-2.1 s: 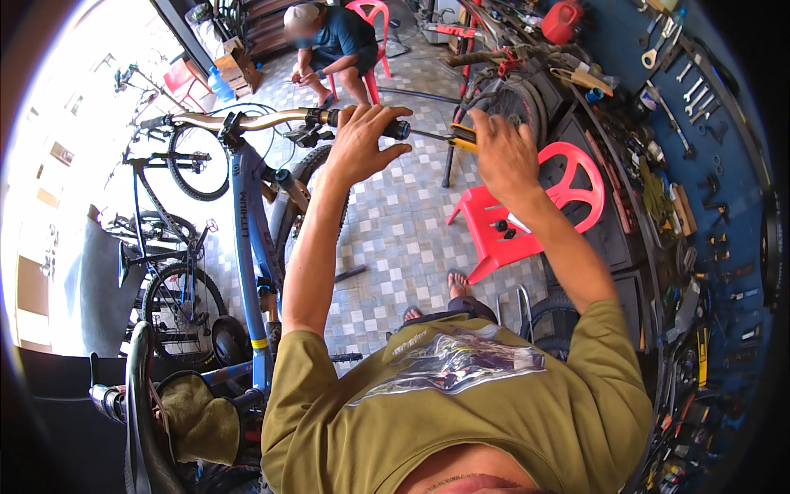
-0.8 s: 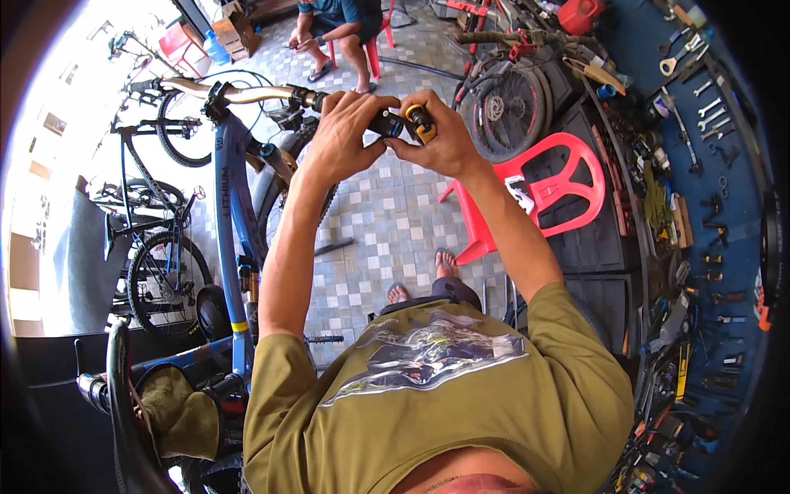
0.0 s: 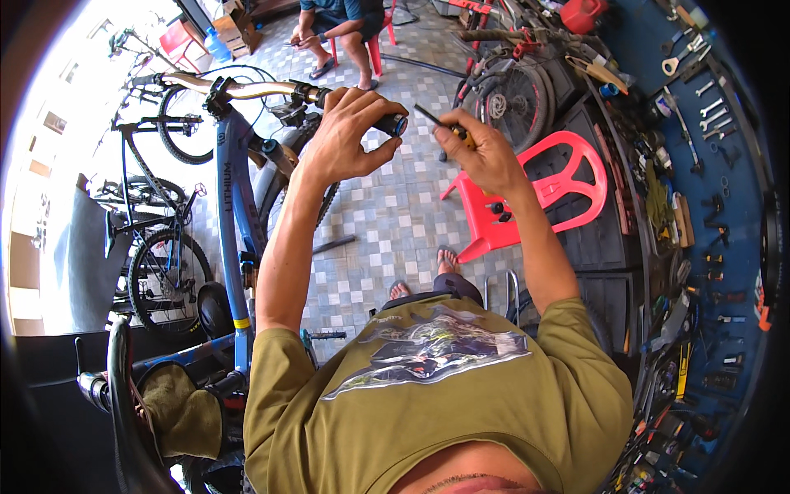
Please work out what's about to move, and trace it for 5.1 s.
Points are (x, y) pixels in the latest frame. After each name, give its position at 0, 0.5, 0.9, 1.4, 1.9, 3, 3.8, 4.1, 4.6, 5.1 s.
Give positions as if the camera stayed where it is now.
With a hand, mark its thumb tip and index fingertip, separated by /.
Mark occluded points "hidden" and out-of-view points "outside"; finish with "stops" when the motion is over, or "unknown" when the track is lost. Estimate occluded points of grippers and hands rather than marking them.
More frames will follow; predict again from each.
yellow folding hex key set: (462, 136) (497, 191) (441, 133) (443, 126) (489, 156) (478, 151) (438, 120) (432, 126) (426, 128) (445, 128)
blue and black bar-end plug: (400, 126) (400, 126) (400, 126) (400, 126) (400, 126) (400, 126) (411, 109) stops
left hand: (396, 142)/(402, 114) (404, 135)/(414, 112) (408, 131)/(416, 109) (411, 125)/(418, 105) (414, 120)/(418, 99) (413, 130)/(416, 101) (396, 127)/(409, 95) (397, 130)/(409, 95) (391, 137)/(402, 98) (392, 140)/(398, 111)
right hand: (438, 132)/(440, 130) (432, 140)/(443, 160) (442, 141)/(448, 131) (460, 139)/(461, 128) (458, 132)/(462, 147) (492, 161)/(491, 137) (406, 127)/(421, 91) (404, 131)/(420, 90) (399, 141)/(416, 107) (411, 137)/(426, 108)

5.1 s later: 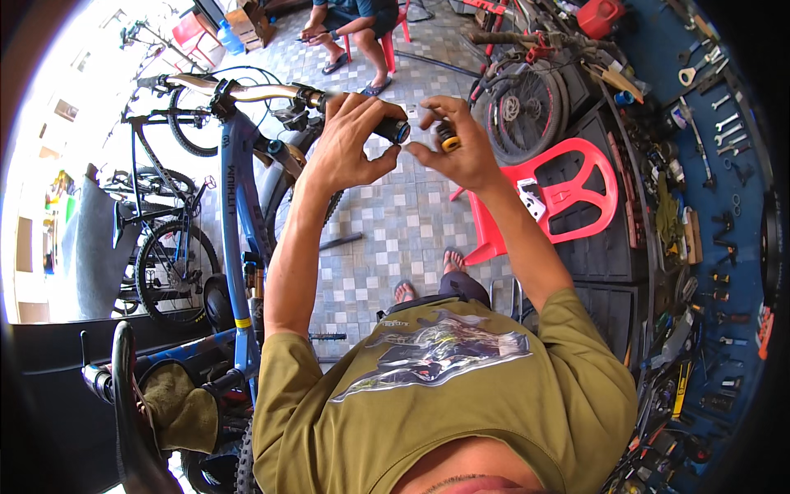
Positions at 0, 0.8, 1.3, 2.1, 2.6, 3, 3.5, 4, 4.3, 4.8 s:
yellow folding hex key set: (447, 138) (430, 136) (492, 210) (460, 212) (462, 200) (457, 140) (459, 145) (521, 190) (462, 189) (451, 185)
blue and black bar-end plug: (402, 132) (402, 132) (402, 132) (402, 132) (402, 132) (402, 132) (402, 132) (402, 132) (417, 126) (419, 129)
left hand: (392, 149)/(398, 119) (400, 137)/(407, 112) (404, 136)/(415, 113) (417, 144)/(418, 117) (426, 142)/(427, 117) (421, 143)/(425, 116) (422, 148)/(424, 117) (420, 138)/(423, 102) (419, 141)/(419, 100) (414, 139)/(418, 109)
right hand: (412, 147)/(428, 116) (431, 144)/(445, 152) (425, 136)/(432, 135) (422, 138)/(420, 139) (432, 134)/(426, 134) (433, 132)/(431, 127) (437, 130)/(434, 124) (499, 101)/(505, 109) (420, 127)/(436, 120) (417, 133)/(423, 115)

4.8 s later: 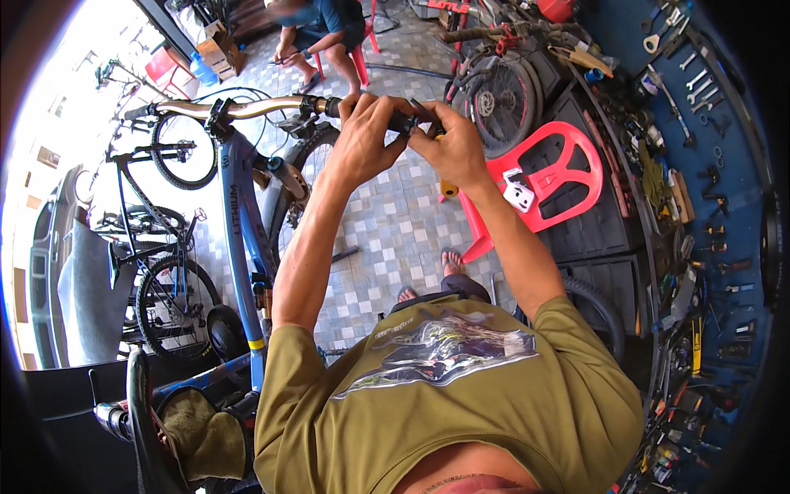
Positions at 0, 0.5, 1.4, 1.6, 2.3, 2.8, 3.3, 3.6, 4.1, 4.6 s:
yellow folding hex key set: (447, 177) (446, 160) (435, 139) (434, 138) (440, 137) (497, 183) (494, 197) (486, 181) (456, 131) (470, 137)
right hand: (408, 131)/(411, 114) (405, 143)/(418, 112) (395, 147)/(412, 122) (396, 150)/(412, 123) (436, 140)/(442, 145) (426, 132)/(429, 155) (440, 153)/(434, 136) (447, 139)/(422, 146) (464, 132)/(460, 117) (471, 147)/(449, 98)

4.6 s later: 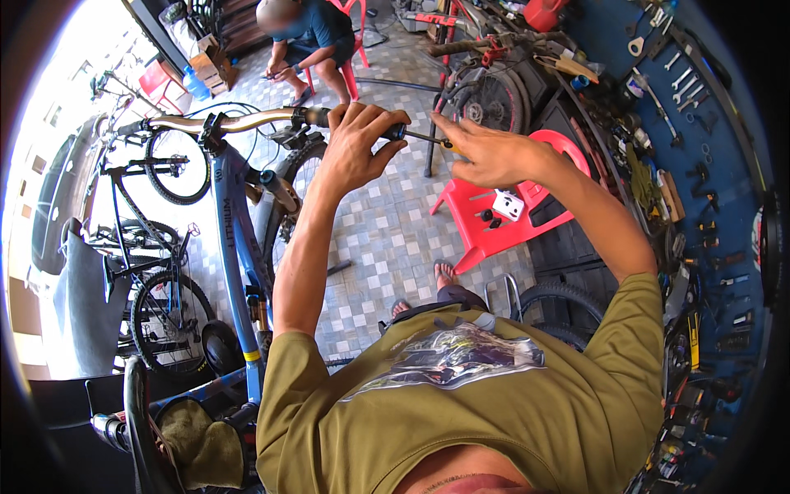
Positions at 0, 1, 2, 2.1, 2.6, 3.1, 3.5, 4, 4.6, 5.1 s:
yellow folding hex key set: (457, 148) (458, 145) (470, 139) (478, 143) (431, 141) (428, 140) (451, 159) (479, 193) (485, 214) (507, 225)
blue and black bar-end plug: (399, 131) (399, 131) (399, 131) (399, 131) (400, 130) (403, 128) (433, 124) (455, 157) (471, 203) (488, 220)
blue bicycle with gold handlebar: (227, 165) (226, 167) (228, 166) (227, 166) (227, 165) (231, 162) (231, 160) (241, 159) (265, 144) (256, 159)
left hand: (404, 144)/(407, 121) (404, 144)/(406, 121) (403, 147)/(406, 116) (402, 149)/(402, 109) (387, 147)/(396, 108) (386, 148)/(399, 112) (378, 149)/(396, 117) (381, 153)/(394, 122) (361, 187)/(363, 186) (335, 227)/(341, 226)
right hand: (458, 158)/(436, 111) (467, 157)/(467, 137) (470, 141)/(475, 129) (449, 145)/(458, 125) (394, 148)/(409, 132) (399, 145)/(408, 124) (436, 130)/(439, 121) (453, 168)/(452, 155) (467, 212)/(469, 204) (485, 231)/(484, 223)

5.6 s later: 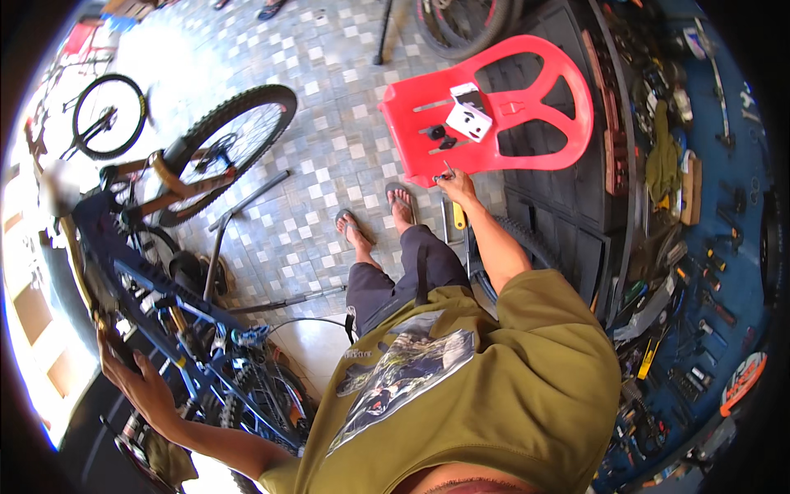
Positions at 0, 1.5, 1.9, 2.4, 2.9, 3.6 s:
yellow folding hex key set: (457, 210) (436, 228) (252, 76) (87, 61) (82, 53) hidden
blue bicycle with gold handlebar: (105, 235) (98, 231) (85, 229) (116, 229) (129, 268) hidden
left hand: (131, 349)/(100, 332) (126, 336)/(106, 344) (131, 349)/(110, 359) (182, 350)/(165, 350) (140, 355)/(134, 405) unknown
right hand: (436, 180)/(443, 176) (422, 176)/(421, 193) (230, 70)/(226, 68) (72, 63)/(73, 63) (71, 64)/(69, 68) unknown

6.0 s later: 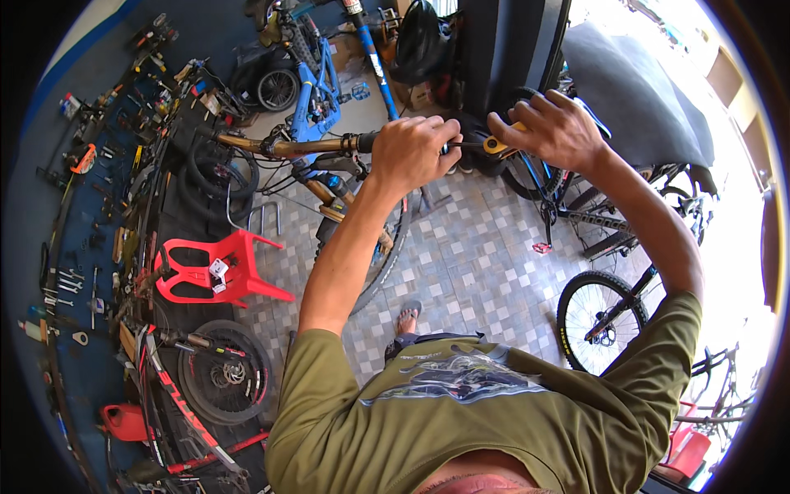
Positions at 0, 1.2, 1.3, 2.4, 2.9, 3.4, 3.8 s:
yellow folding hex key set: (506, 140) (513, 137) (533, 151) (513, 129) (509, 134) (511, 128) (507, 133)
left hand: (453, 148)/(449, 139) (454, 140)/(449, 132) (455, 139)/(450, 132) (459, 130)/(449, 123) (459, 127)/(448, 122) (455, 142)/(449, 122) (441, 142)/(445, 117)
right hand: (521, 130)/(494, 116) (501, 145)/(529, 148) (506, 145)/(533, 156) (529, 146)/(533, 119) (531, 137)/(525, 112) (536, 135)/(531, 113) (527, 142)/(519, 120)

